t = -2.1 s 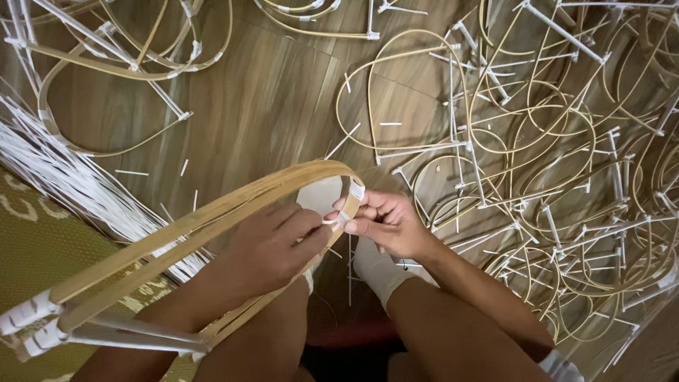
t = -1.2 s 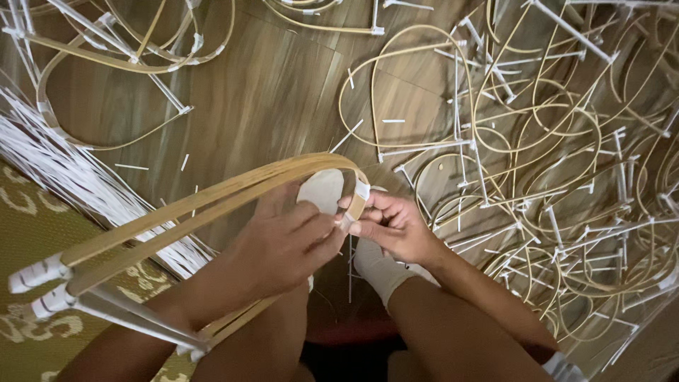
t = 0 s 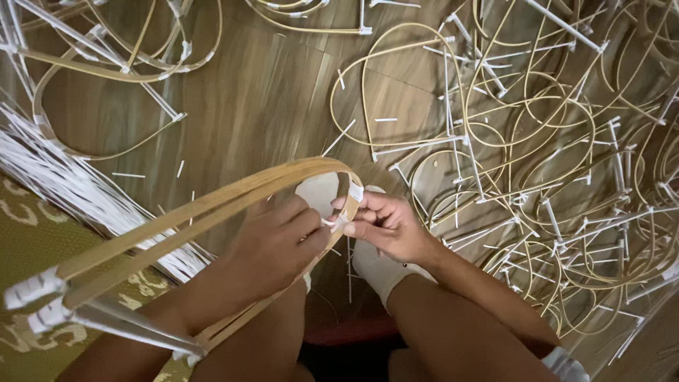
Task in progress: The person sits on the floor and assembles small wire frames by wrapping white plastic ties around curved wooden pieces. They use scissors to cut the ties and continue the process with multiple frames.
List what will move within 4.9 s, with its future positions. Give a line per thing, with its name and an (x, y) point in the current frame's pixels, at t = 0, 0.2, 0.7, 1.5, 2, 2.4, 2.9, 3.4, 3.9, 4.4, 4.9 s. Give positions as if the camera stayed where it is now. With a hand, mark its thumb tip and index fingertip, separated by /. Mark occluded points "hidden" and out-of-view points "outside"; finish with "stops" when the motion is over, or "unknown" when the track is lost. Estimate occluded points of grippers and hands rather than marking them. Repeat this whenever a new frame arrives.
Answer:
curved bamboo frame with white bindings: (315, 167) (312, 159) (317, 173) (313, 170) (310, 182) (289, 169) (248, 115) (224, 82) (288, 105) (251, 117) (241, 133)
black scissors: hidden hidden hidden hidden hidden hidden (486, 296) (456, 273) (470, 298) (451, 283) (453, 296)
white plastic tie: (330, 223) (341, 212) (337, 186) (324, 192) (329, 196) (312, 196) (317, 138) (322, 74) (343, 129) (325, 137) (291, 179)
left hand: (317, 247)/(324, 233) (338, 225)/(342, 212) (343, 211)/(344, 208) (329, 213)/(332, 211) (328, 232)/(325, 224) (261, 206)/(257, 181) (203, 89)/(226, 95) (233, 145)/(247, 156) (278, 172)/(283, 166) (245, 173)/(260, 179) (263, 179)/(255, 176)
right hand: (351, 227)/(336, 202) (348, 223)/(334, 201) (349, 234)/(342, 182) (349, 229)/(337, 181) (345, 227)/(334, 184) (335, 231)/(318, 188) (421, 181)/(423, 150) (441, 286)/(452, 276) (429, 269)/(438, 263) (442, 295)/(464, 290) (446, 306)/(461, 288)

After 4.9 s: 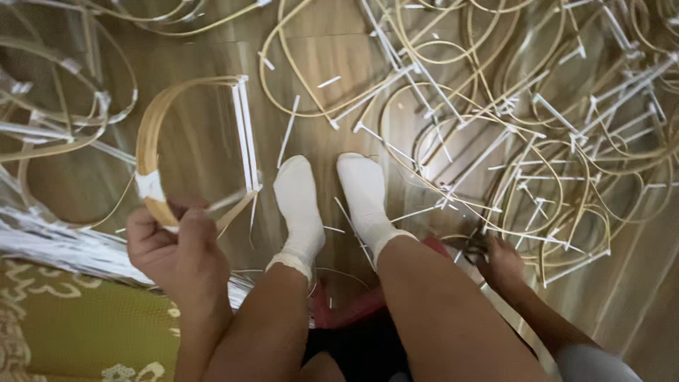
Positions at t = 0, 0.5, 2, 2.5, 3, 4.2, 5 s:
curved bamboo frame with white bindings: (149, 180) (140, 180) (156, 177) (271, 209) (310, 140) (255, 119) (254, 105)
black scissors: (477, 244) (408, 205) (234, 278) (206, 233) (244, 185) hidden (417, 153)
white plastic tie: (223, 202) (233, 218) (205, 205) hidden hidden hidden hidden
white plastic tie: hidden hidden hidden hidden hidden (235, 155) (242, 168)
left hand: (193, 212)/(182, 214) (206, 217)/(160, 206) (199, 214)/(158, 201) (232, 187)/(234, 154) (308, 231)/(304, 211) (297, 181)/(295, 178) (281, 166)/(277, 169)
right hand: (476, 257)/(486, 232) (400, 212)/(402, 206) (282, 269)/(294, 267) (283, 242)/(292, 207) (301, 164)/(322, 153) (257, 154)/(284, 144) (410, 141)/(428, 113)

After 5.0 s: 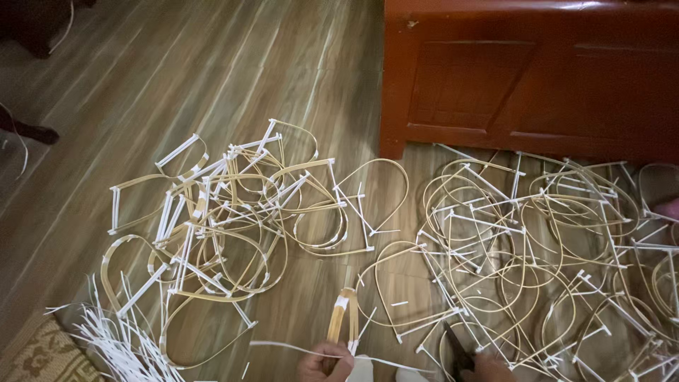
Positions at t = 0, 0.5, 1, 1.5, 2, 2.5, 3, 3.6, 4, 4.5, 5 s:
curved bamboo frame with white bindings: (341, 306) (352, 303) (305, 298) (357, 308) (372, 322) (383, 327) (378, 325) (365, 320) (366, 322) (369, 322) (362, 328)
white plastic tie: (318, 352) (318, 346) (371, 355) (369, 369) (370, 344) (364, 353) (355, 349) (356, 353) (357, 357) (355, 359) (352, 362)
left hand: (347, 358)/(344, 359) (359, 359)/(356, 358) (323, 350)/(323, 350) (361, 365)/(359, 365) (352, 358)/(360, 364) (362, 366)/(374, 374) (353, 360)/(361, 367) (344, 351)/(346, 364) (344, 355)/(344, 368) (344, 353)/(347, 363) (339, 364)/(341, 376)
right hand: (458, 369)/(471, 347) (371, 372)/(369, 369) (415, 363)/(419, 369) (377, 379)/(375, 375) (379, 353)/(372, 357) (375, 351)/(372, 360) (365, 347)/(369, 358) (365, 352)/(381, 366) (366, 356)/(385, 370) (367, 350)/(373, 359) (367, 359)/(366, 362)

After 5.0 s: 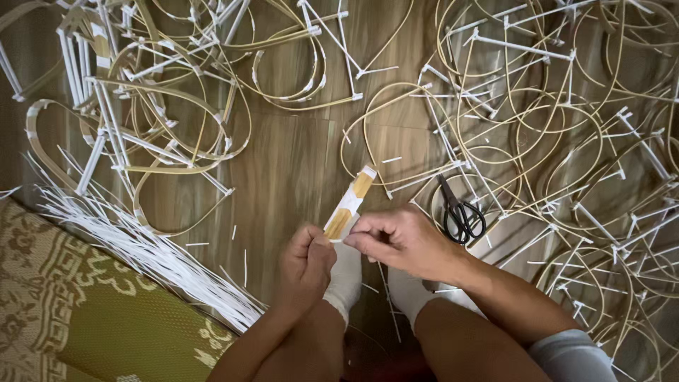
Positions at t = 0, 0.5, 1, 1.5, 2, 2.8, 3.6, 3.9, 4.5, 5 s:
curved bamboo frame with white bindings: (350, 202) (356, 204) (422, 241) (390, 224) (365, 212) (370, 216) (361, 206) (362, 209) (419, 234) (389, 199)
white plastic tie: (337, 241) (340, 243) (368, 239) (346, 232) (313, 253) (336, 287) (351, 251) (351, 251) (359, 240) (344, 217)
left hand: (323, 239)/(326, 251) (324, 240)/(331, 256) (370, 262)/(373, 280) (350, 247)/(362, 256) (362, 247)/(365, 252) (341, 246)/(345, 256) (336, 242)/(335, 248) (343, 249)/(337, 257) (375, 263)/(381, 275) (361, 219)/(365, 219)
right hand: (354, 243)/(352, 244) (356, 244)/(355, 243) (366, 219)/(368, 221) (361, 237)/(351, 227) (337, 262)/(334, 253) (373, 260)/(374, 259) (359, 269)/(350, 238) (357, 264)/(360, 263) (351, 227)/(345, 227) (360, 237)/(368, 230)

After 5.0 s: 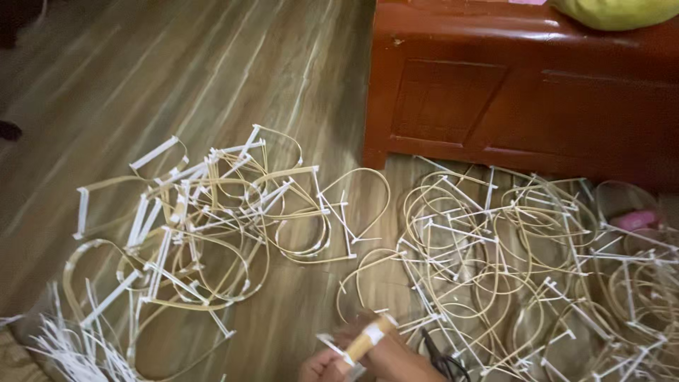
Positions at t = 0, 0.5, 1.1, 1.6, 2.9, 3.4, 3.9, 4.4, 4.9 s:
curved bamboo frame with white bindings: (371, 334) (351, 317) (350, 320) (353, 318) (359, 323) (360, 303) (354, 319) (350, 323) (338, 323)
white plastic tie: (333, 346) (327, 344) (338, 381) (369, 327) (312, 342) (288, 340) (312, 354) outside (357, 373)
left hand: (347, 355)/(351, 357) (362, 364)/(364, 361) (330, 356)/(325, 370) (334, 350)/(328, 361) (335, 372)/(342, 377) (343, 373)/(349, 364) (341, 365)/(340, 360) (333, 363)/(335, 374) (322, 360)/(319, 375)
right hand: (348, 354)/(355, 348) (342, 372)/(343, 374) (357, 380)/(356, 379) (376, 366)/(369, 331) (335, 348)/(335, 337) (335, 372)/(318, 350) (361, 377)/(363, 376) (356, 376)/(350, 374) (381, 315)/(367, 319)

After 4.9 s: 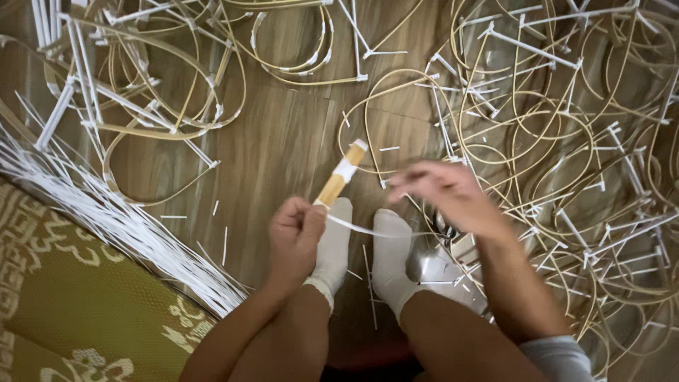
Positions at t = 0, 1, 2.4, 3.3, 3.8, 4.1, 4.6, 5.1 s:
curved bamboo frame with white bindings: (344, 171) (380, 192) (365, 178) (350, 178) (354, 180) (348, 179) (295, 152) (323, 198)
white plastic tie: (361, 229) (327, 210) (313, 277) (316, 241) (329, 250) (332, 245) (349, 206) (379, 296)
left hand: (320, 210)/(315, 226) (344, 229)/(351, 233) (341, 224)/(335, 219) (322, 210)/(317, 226) (329, 218)/(325, 207) (321, 211)/(313, 205) (310, 194)/(316, 183) (339, 242)/(352, 216)
right hand: (407, 182)/(385, 182) (364, 228)/(357, 212) (356, 273)/(353, 270) (346, 240)/(344, 234) (339, 218)/(339, 215) (335, 217)/(332, 218) (369, 197)/(356, 176) (348, 244)/(337, 230)

